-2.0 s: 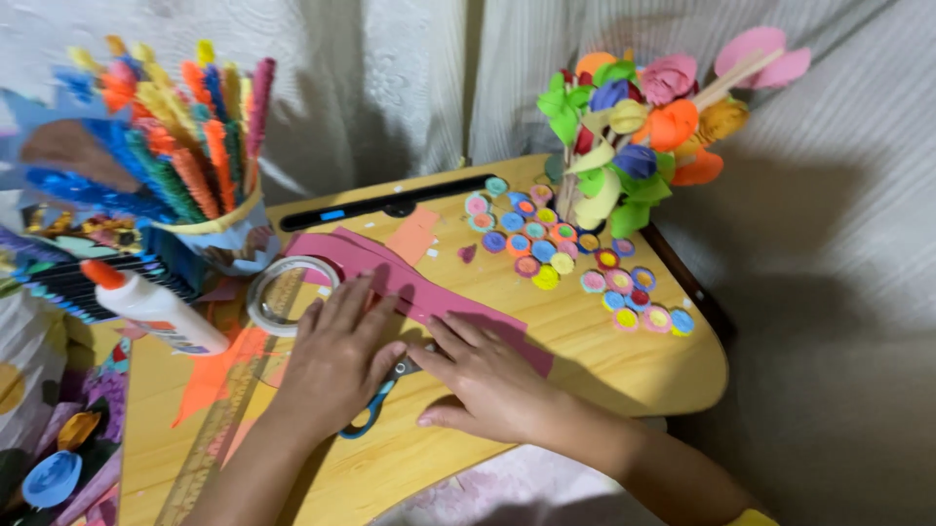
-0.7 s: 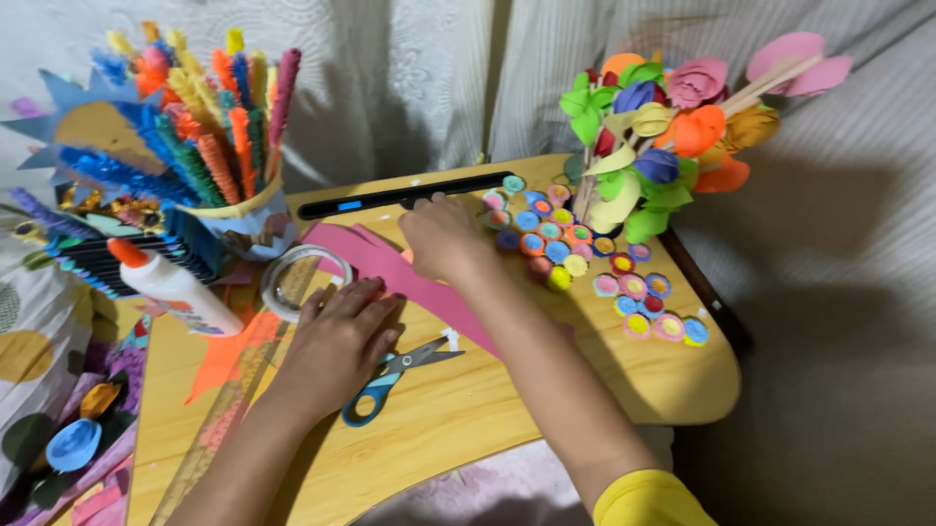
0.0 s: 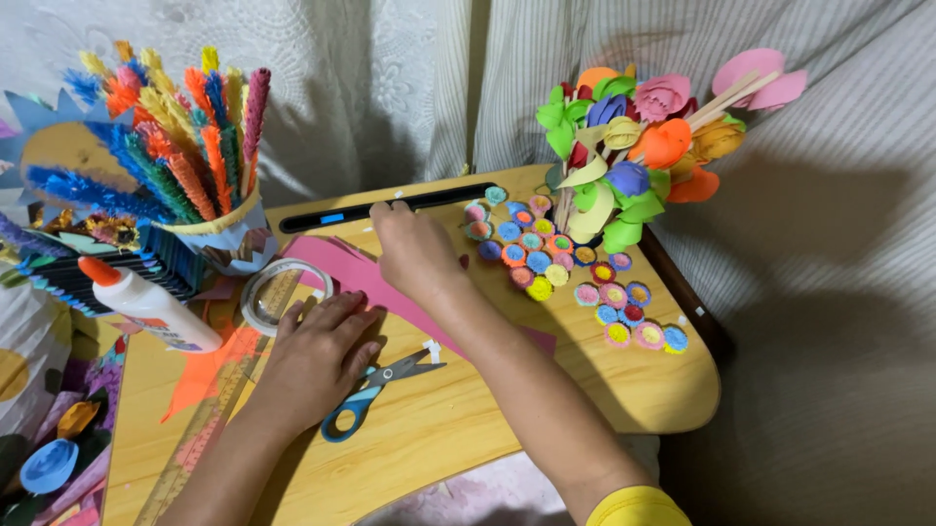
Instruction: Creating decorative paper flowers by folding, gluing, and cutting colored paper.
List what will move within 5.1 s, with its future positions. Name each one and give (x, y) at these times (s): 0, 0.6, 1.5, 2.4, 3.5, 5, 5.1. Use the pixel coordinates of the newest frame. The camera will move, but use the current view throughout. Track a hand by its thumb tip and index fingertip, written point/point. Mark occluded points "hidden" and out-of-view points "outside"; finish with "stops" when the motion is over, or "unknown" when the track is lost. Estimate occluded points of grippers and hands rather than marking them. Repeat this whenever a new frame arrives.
long orange paper strip: hidden hidden (321, 336) (235, 318) (428, 317) (323, 248) (318, 244)
orange paper strip: hidden hidden hidden hidden hidden (327, 228) (314, 248)
dark pink paper strips: (392, 295) (392, 295) (392, 295) (392, 295) (392, 295) (347, 325) (340, 309)
left hand: (377, 344)/(377, 315) (376, 346)/(381, 310) (349, 231)/(359, 225) (122, 310)/(122, 294) (338, 344)/(332, 342) (262, 328)/(255, 315) (260, 325)/(255, 314)
right hand: (394, 255)/(386, 229) (416, 246)/(395, 242) (340, 220)/(352, 189) (404, 299)/(396, 287) (544, 266)/(534, 250) (362, 354)/(346, 338) (367, 350)/(351, 326)

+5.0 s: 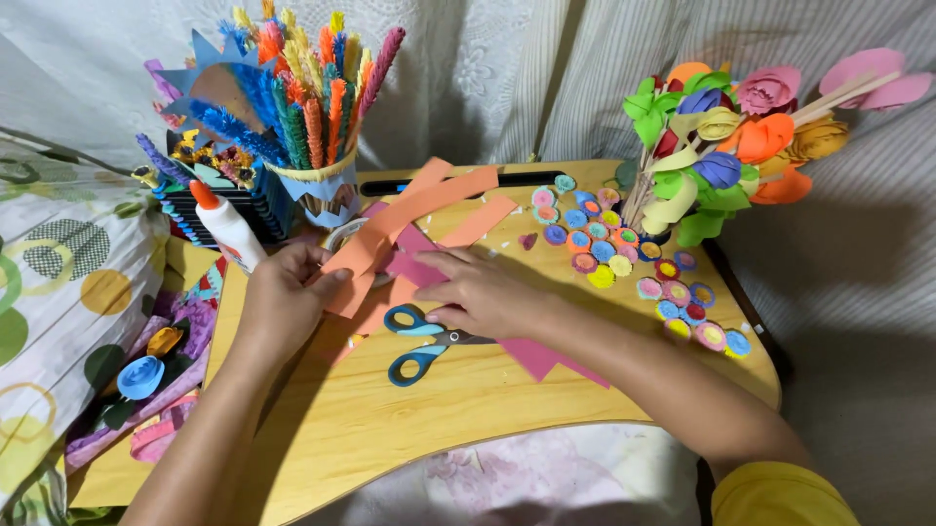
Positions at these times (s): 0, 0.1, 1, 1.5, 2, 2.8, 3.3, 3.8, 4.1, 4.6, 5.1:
long orange paper strip: (402, 213) (398, 209) (492, 214) (465, 297) (496, 304) (472, 262) (483, 277) (466, 294) (459, 294) stops
orange paper strip: (409, 194) (395, 212) (376, 215) stops
dark pink paper strips: (439, 278) (432, 263) (440, 255) stops
blue-handled scissors: (437, 342) (437, 342) (446, 371) (456, 363) stops
left hand: (341, 280)/(335, 267) (339, 277)/(335, 267) (404, 254)/(410, 254) (395, 290)/(393, 286) (402, 294)/(400, 286) (389, 256)/(393, 258) (404, 275)/(406, 263) (408, 290)/(413, 285) (403, 289)/(407, 282) (406, 291)/(404, 288) (407, 294)/(402, 290)
right hand: (432, 314)/(417, 298) (436, 312)/(421, 289) (450, 400)/(453, 373) (438, 316)/(430, 265) (542, 308)/(533, 299) (504, 265)/(508, 277) (550, 280)/(537, 277) (467, 293)/(466, 287) (464, 290)/(461, 283) (465, 292)/(458, 283) (469, 288)/(463, 290)

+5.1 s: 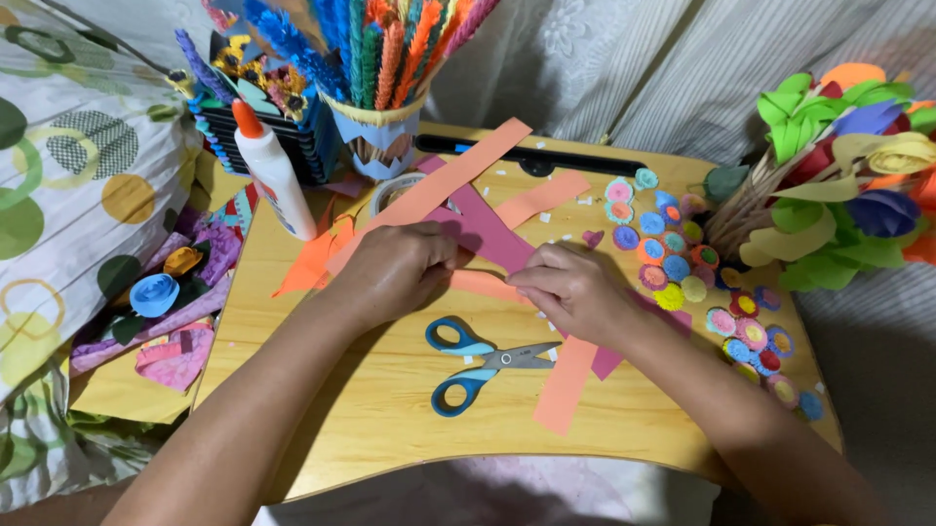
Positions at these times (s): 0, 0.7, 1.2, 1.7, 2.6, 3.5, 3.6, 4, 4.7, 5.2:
left hand: (448, 274)/(444, 270) (452, 268)/(456, 270) (455, 271)/(464, 274) (452, 267)/(451, 277) (426, 273)/(438, 277) (430, 273)/(434, 277) (430, 273)/(435, 277) (431, 270)/(436, 275) (434, 271)/(438, 272) (453, 282)/(446, 267)

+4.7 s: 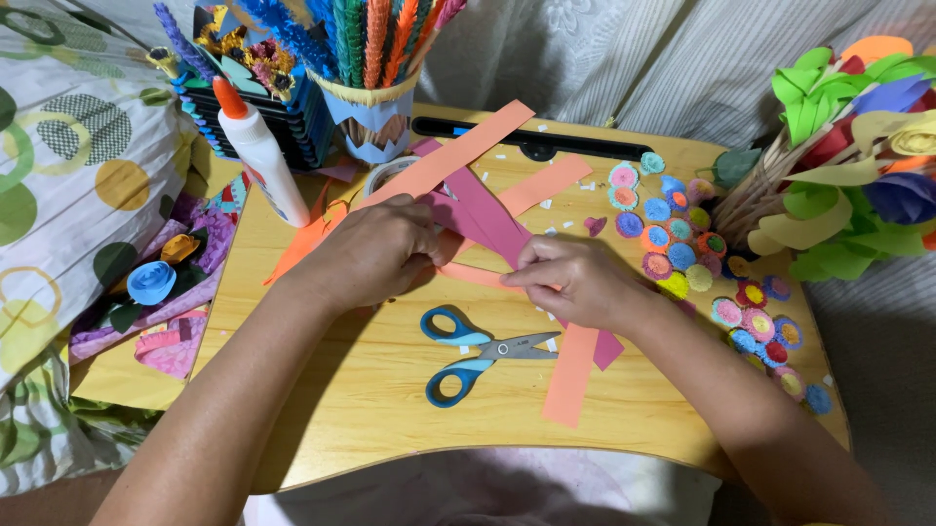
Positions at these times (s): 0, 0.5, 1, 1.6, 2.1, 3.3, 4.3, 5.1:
long orange paper strip: (491, 279) (489, 279) (486, 277) (473, 275) (466, 273) (467, 274) (468, 272) (494, 280)
left hand: (431, 264)/(436, 264) (451, 275)/(444, 260) (458, 260)/(459, 248) (422, 262)/(435, 266) (435, 257)/(443, 268) (430, 263)/(436, 270) (436, 275)/(440, 280) (444, 308)/(444, 282)
right hand: (528, 279)/(510, 284) (503, 276)/(499, 272) (500, 273)/(489, 265) (507, 270)/(483, 271) (504, 274)/(485, 277) (501, 276)/(490, 281) (501, 277)/(491, 283) (529, 283)/(512, 278)

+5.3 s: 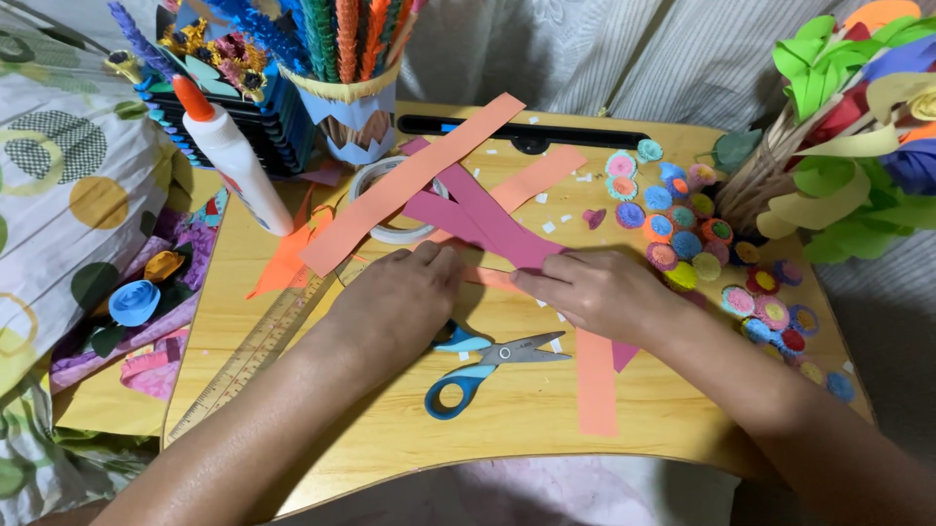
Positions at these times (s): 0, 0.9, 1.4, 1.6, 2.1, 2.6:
left hand: (442, 318)/(439, 288) (441, 316)/(443, 285) (442, 304)/(458, 284) (441, 304)/(488, 282) (430, 291)/(436, 285) (461, 300)/(482, 278)

